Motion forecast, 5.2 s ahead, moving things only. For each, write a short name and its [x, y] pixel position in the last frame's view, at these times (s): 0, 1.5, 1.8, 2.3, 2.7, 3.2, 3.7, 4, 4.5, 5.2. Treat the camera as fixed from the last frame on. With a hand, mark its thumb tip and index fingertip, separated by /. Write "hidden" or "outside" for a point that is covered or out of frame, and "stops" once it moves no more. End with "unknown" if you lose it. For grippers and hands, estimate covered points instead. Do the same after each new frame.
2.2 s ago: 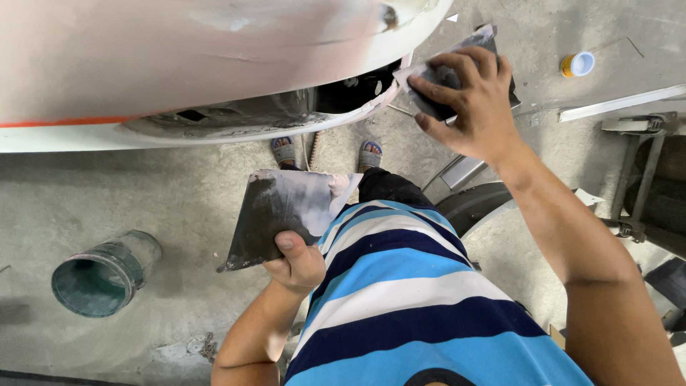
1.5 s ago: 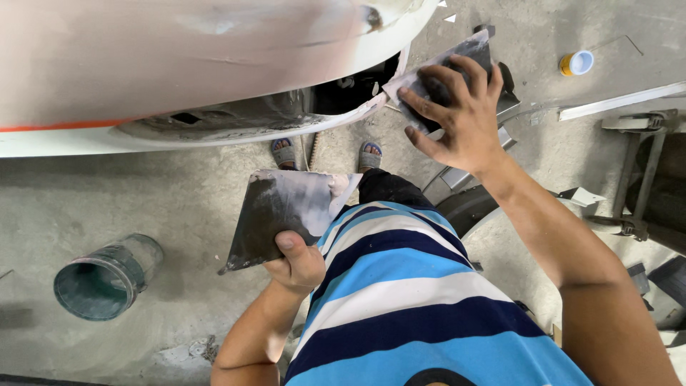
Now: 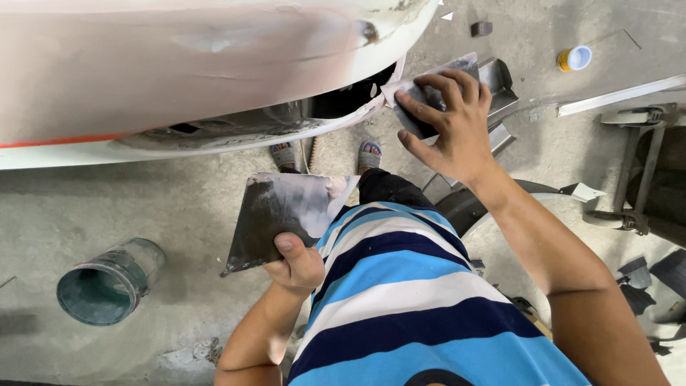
large metal putty spreader: [285, 217] [284, 208] [283, 210] [287, 204] [333, 204] [298, 226] [311, 214] [316, 197] [322, 196] [309, 205]
smaller metal putty spreader: [437, 95] [397, 137] [414, 118] [396, 145] [413, 194] [436, 71] [419, 94] [431, 83] [441, 159] [416, 111]
left hand: [288, 236]/[282, 201] [282, 227]/[272, 193] [283, 232]/[273, 199] [282, 227]/[270, 196] [310, 206]/[324, 180] [280, 246]/[279, 208] [298, 231]/[291, 194] [303, 218]/[288, 183] [309, 208]/[302, 177] [290, 222]/[282, 181]
right hand: [403, 138]/[399, 99] [377, 169]/[374, 131] [389, 148]/[389, 111] [380, 174]/[374, 137] [423, 261]/[393, 219] [419, 113]/[411, 74] [410, 139]/[397, 107] [422, 113]/[416, 78] [452, 188]/[413, 158] [381, 139]/[393, 103]

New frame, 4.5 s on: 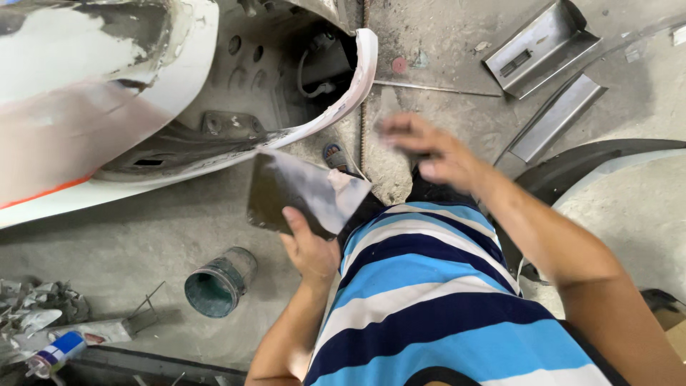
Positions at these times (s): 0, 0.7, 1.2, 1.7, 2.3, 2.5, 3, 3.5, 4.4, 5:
large metal putty spreader: [303, 195] [288, 205] [280, 202] [300, 202] [333, 204] [335, 198] [373, 223] [298, 220] [184, 340] [164, 344]
smaller metal putty spreader: [407, 142] [391, 97] [388, 108] [407, 137] [396, 56] [398, 64] [414, 166] [392, 160] [141, 284] [166, 294]
left hand: [288, 208]/[286, 181] [266, 221]/[265, 188] [256, 218]/[257, 185] [275, 206]/[281, 181] [313, 205]/[320, 184] [315, 202]/[322, 180] [356, 209]/[368, 197] [282, 231]/[289, 210] [176, 353]/[180, 335] [158, 360]/[161, 343]
right hand: [421, 169]/[381, 145] [364, 132]/[365, 95] [381, 130]/[375, 95] [436, 147]/[397, 125] [404, 61]/[401, 55] [402, 70]/[402, 67] [422, 153]/[399, 137] [393, 158]/[372, 143] [141, 279]/[124, 275] [159, 302]/[140, 292]

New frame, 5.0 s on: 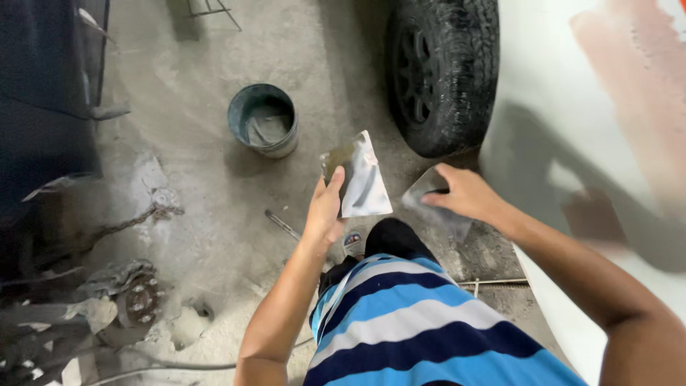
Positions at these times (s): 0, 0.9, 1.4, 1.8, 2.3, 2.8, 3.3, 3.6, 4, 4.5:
large metal putty spreader: [357, 177] [259, 196] [325, 152] [354, 64] [402, 45] [347, 97] [352, 28] [347, 94] [313, 86] outside
smaller metal putty spreader: [437, 203] [416, 134] [405, 134] [393, 121] [354, 90] [304, 38] [363, 118] [316, 60] [350, 88] [327, 32]
left hand: [340, 171]/[348, 165] [241, 199]/[250, 200] [319, 134]/[324, 146] [350, 43]/[356, 49] [391, 44]/[390, 63] [333, 76]/[336, 85] [355, 2]/[366, 27] [348, 72]/[354, 89] [342, 33]/[351, 49] outside/[364, 2]
right hand: [425, 190]/[432, 165] [419, 139]/[416, 126] [410, 121]/[422, 119] [398, 111]/[398, 110] [380, 96]/[376, 96] [278, 49]/[289, 30] [350, 124]/[380, 132] [300, 70]/[329, 45] [356, 114]/[379, 115] [308, 62]/[321, 32]

